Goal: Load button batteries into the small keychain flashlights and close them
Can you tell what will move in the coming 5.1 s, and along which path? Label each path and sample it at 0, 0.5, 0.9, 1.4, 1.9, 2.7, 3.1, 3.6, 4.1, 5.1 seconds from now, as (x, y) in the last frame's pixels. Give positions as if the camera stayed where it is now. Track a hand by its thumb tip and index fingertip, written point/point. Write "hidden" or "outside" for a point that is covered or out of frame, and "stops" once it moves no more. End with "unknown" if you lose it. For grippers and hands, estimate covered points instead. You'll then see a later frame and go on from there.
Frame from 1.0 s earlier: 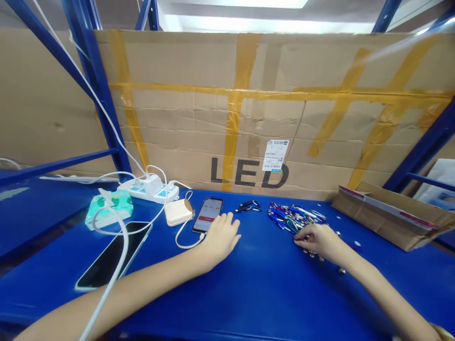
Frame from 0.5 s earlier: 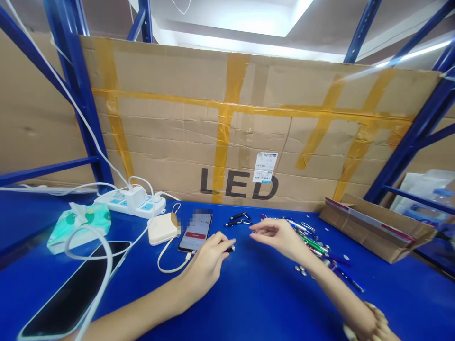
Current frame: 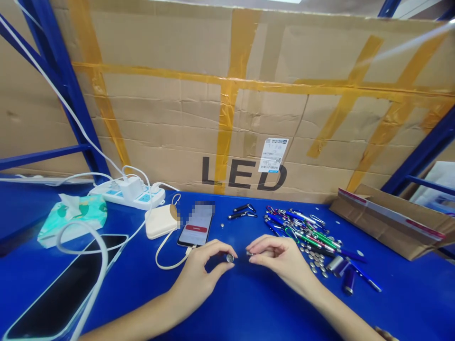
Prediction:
black keychain flashlight body: (229, 258) (226, 262) (223, 258) (219, 262) (219, 268) (219, 266) (215, 261) (216, 262) (217, 264) (225, 271)
silver button battery: (223, 225) (223, 225) (223, 225) (224, 236) (231, 255) (233, 253) hidden hidden hidden hidden
silver button battery: hidden hidden hidden hidden hidden hidden hidden hidden (253, 241) (237, 261)
left hand: (231, 261)/(237, 260) (234, 263)/(236, 265) (229, 259)/(231, 264) (229, 260)/(232, 267) (235, 263)/(236, 274) (231, 260)/(233, 266) (228, 251)/(230, 261) (228, 251)/(232, 263) (231, 255)/(234, 263) (235, 268)/(244, 275)
right hand: (249, 259)/(251, 256) (278, 232)/(274, 232) (232, 234)/(228, 224) (225, 237)/(227, 236) (235, 259)/(231, 258) (243, 260)/(236, 252) (277, 243)/(271, 237) (266, 240)/(263, 239) (253, 243)/(246, 242) (236, 262)/(232, 261)

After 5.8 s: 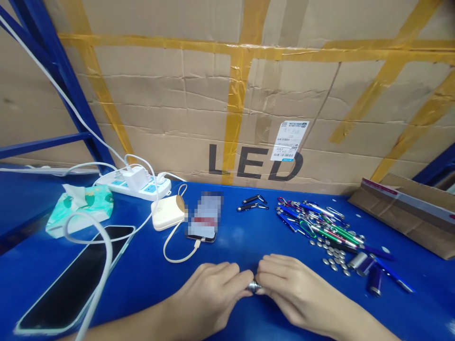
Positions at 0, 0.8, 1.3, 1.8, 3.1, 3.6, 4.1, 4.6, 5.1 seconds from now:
black keychain flashlight body: (250, 286) (246, 273) (262, 271) (273, 269) (273, 272) (237, 267) (230, 277) (230, 278) (234, 286)
flashlight cap with black carabiner: hidden hidden hidden hidden hidden (285, 214) (248, 265) stops
left hand: (247, 285)/(247, 289) (243, 263)/(247, 268) (249, 254)/(248, 269) (248, 251)/(246, 263) (248, 252)/(242, 261) (241, 242)/(228, 259) (243, 252)/(230, 263) (240, 253)/(231, 267) (239, 261)/(233, 274)
right hand: (261, 278)/(264, 300) (265, 240)/(265, 245) (334, 207)/(323, 200) (366, 219)/(355, 210) (295, 219)/(293, 221) (286, 217)/(285, 217) (247, 275)/(239, 264) (246, 272)/(239, 258) (244, 268)/(242, 269)

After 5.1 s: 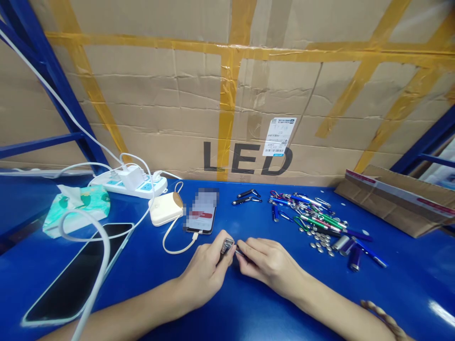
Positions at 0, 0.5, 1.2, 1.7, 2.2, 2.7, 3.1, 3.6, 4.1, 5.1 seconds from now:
black keychain flashlight body: (225, 248) (233, 250) (233, 237) (259, 218) (242, 202) stops
flashlight cap with black carabiner: (239, 251) (245, 240) (249, 228) (261, 211) (262, 214) (265, 212) (256, 202) stops
black keychain flashlight body: hidden hidden hidden hidden hidden hidden hidden hidden (308, 213) (230, 241)
left hand: (234, 246)/(229, 258) (238, 250)/(239, 255) (227, 242)/(233, 229) (230, 247)/(240, 240) (232, 249)/(241, 247) (234, 251)/(243, 252) (235, 251)/(244, 254) (234, 252)/(244, 255) (233, 252)/(243, 254) (236, 243)/(239, 238)
right hand: (238, 252)/(236, 254) (249, 241)/(241, 240) (254, 222)/(256, 239) (254, 220)/(260, 230) (272, 213)/(268, 206) (265, 216)/(273, 220) (266, 214)/(263, 209) (318, 226)/(315, 224) (311, 220)/(305, 215) (280, 224)/(277, 221)

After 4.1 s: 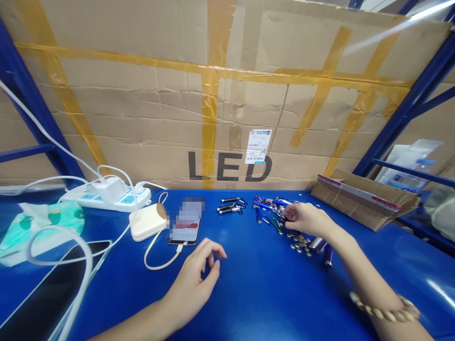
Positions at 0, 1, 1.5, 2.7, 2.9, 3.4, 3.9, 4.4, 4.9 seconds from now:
black keychain flashlight body: (287, 216) (214, 250) (214, 252) (211, 251) (211, 252) (212, 253) (214, 260) (213, 259) (215, 248)
silver button battery: hidden hidden hidden (239, 255) (237, 250) (236, 245) (230, 240) (226, 251) hidden
left hand: (217, 261)/(226, 262) (219, 251)/(223, 247) (219, 243)/(222, 245) (220, 246)/(225, 251) (221, 249)/(225, 251) (220, 244)/(225, 258) (225, 255)/(228, 263) (225, 254)/(227, 267) (223, 245)/(226, 257)
right hand: (290, 223)/(284, 218) (262, 229)/(260, 227) (281, 232)/(278, 232) (236, 262)/(235, 260) (234, 251)/(233, 252) (239, 246)/(237, 247) (232, 243)/(229, 243) (235, 256)/(225, 256) (247, 236)/(238, 230)

